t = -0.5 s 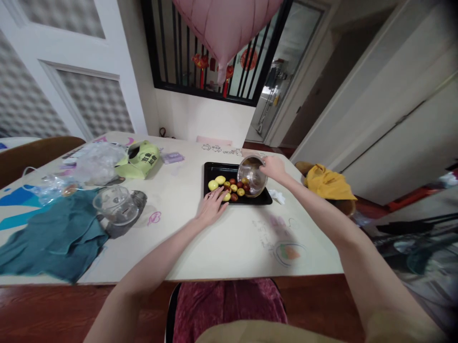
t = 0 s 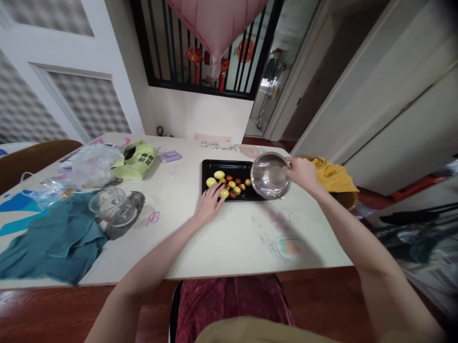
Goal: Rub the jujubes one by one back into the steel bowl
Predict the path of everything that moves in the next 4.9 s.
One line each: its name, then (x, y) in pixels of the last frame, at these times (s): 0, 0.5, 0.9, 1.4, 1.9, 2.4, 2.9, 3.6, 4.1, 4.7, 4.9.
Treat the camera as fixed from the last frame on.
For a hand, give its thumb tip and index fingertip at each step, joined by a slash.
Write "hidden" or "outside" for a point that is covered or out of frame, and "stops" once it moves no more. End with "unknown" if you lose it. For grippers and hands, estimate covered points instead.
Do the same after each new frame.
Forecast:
steel bowl: (270, 175) (249, 227) stops
yellow jujube: hidden (248, 180) (248, 180) (249, 183) (254, 201) (246, 218) (246, 216) (243, 217) (245, 213) stops
left hand: (224, 197)/(225, 185) (224, 204)/(234, 192) (227, 212)/(240, 209) (228, 214)/(240, 210) (228, 212)/(239, 211) (228, 211)/(238, 214) stops
right hand: (286, 168)/(283, 164) (256, 209)/(253, 212) (252, 185)/(247, 180) (248, 188)/(244, 184) (253, 207)/(247, 197) (246, 221)/(238, 218) (246, 221)/(239, 217) (246, 222)/(236, 219) (250, 188)/(242, 184) (245, 194)/(243, 190) (245, 196)/(241, 191)

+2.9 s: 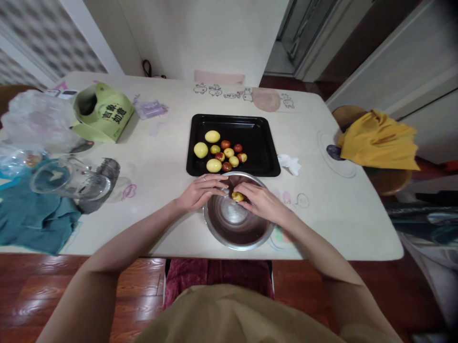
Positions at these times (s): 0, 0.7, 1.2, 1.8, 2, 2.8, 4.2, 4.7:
red and yellow jujube: (243, 157) (243, 157) (243, 157) (244, 163) (244, 164) (234, 206) (229, 210) (229, 210)
red jujube: (238, 148) (238, 148) (238, 148) (238, 148) (238, 148) (238, 148) (237, 150) (250, 157)
right hand: (238, 201)/(231, 197) (238, 202)/(226, 198) (250, 161)/(240, 155) (244, 166)/(241, 161) (243, 168)/(239, 161) (234, 209)/(225, 207) (241, 154)/(232, 147) (249, 163)/(246, 157)

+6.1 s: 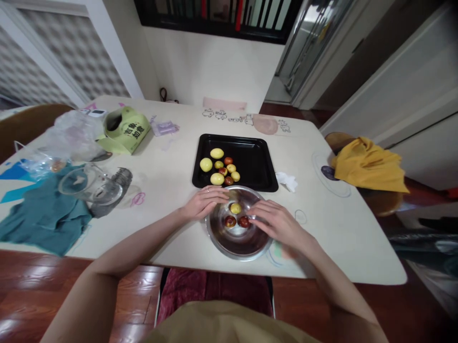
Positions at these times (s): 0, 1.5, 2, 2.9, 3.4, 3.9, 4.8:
red jujube: (244, 221) (251, 230) stops
green-yellow jujube: (219, 165) (222, 165) (232, 201) (230, 209) stops
left hand: (215, 203)/(230, 204) (223, 172)/(227, 165) (233, 209)/(240, 203) (228, 193)/(229, 196) (222, 162)/(234, 161) (222, 164)/(232, 164) (241, 230)/(252, 232)
right hand: (249, 220)/(245, 219) (271, 230)/(259, 224) (271, 232)/(258, 227) stops

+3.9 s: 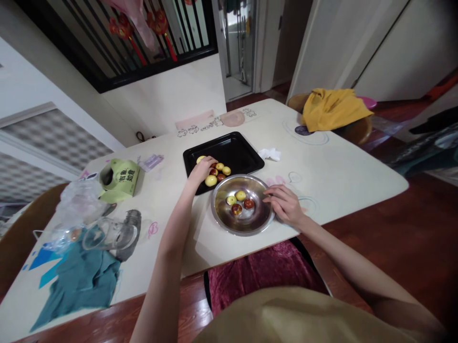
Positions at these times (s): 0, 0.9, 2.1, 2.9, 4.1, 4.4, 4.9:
red jujube: (214, 163) hidden (250, 195) stops
mottled yellow-red jujube: (215, 171) (215, 171) (215, 171) (212, 172) (237, 195) (244, 213) (244, 219)
left hand: (211, 168)/(219, 165) (248, 212)/(257, 209) (248, 199)/(252, 193) (211, 176)/(215, 168) (237, 200)/(245, 194) (239, 215)/(250, 213) (243, 220)/(249, 221)

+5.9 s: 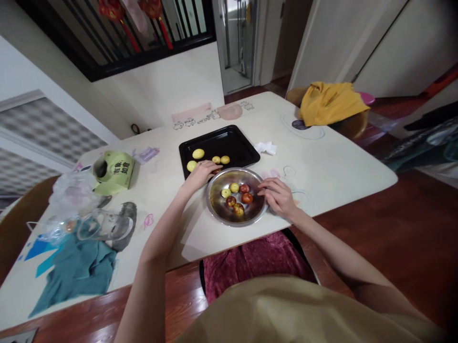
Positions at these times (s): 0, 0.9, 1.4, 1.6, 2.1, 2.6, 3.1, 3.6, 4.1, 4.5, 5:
dark red jujube: (215, 171) (226, 175) (237, 195) stops
yellow jujube: (225, 159) (225, 159) (225, 159) (225, 159) (225, 159) (225, 159) (225, 160) (233, 157) (248, 197) (248, 206) (246, 208)
left hand: (217, 175)/(223, 169) (226, 181)/(232, 173) (234, 198)/(245, 195) (236, 198)/(245, 195) (238, 198)/(240, 198) (230, 197)/(237, 193) (225, 213)/(235, 201) (242, 235)/(246, 219) (227, 214)/(236, 204) (222, 209)/(232, 205) (223, 209)/(232, 206)
right hand: (266, 194)/(257, 197) (266, 195)/(256, 197) (266, 194)/(257, 197) (265, 195)/(257, 197) (265, 194)/(256, 196) (259, 170)/(253, 175) (226, 164)/(224, 160) (235, 162)/(229, 156) (249, 202)/(241, 196) (250, 212)/(239, 207) (246, 210)/(244, 211)

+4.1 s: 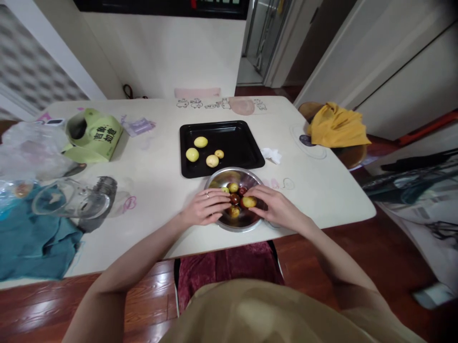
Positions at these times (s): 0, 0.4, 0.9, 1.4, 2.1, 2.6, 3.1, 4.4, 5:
yellow jujube: (248, 202) (245, 210) stops
yellow jujube: (219, 153) (219, 153) (219, 153) (219, 153) (220, 153) (232, 170) (221, 206) stops
left hand: (223, 216)/(234, 207) (219, 208)/(229, 206) (220, 209)/(229, 207) (220, 210)/(229, 208) (218, 209)/(228, 208) (201, 192)/(215, 194) (201, 194)/(215, 196) (192, 165)/(194, 156) (197, 161)/(197, 149)
right hand: (248, 207)/(241, 200) (244, 216)/(235, 209) (240, 213)/(239, 214) (234, 176)/(233, 176) (221, 159)/(216, 153) (232, 177)/(229, 168) (223, 212)/(215, 206) (262, 199)/(249, 195) (264, 200)/(248, 198)

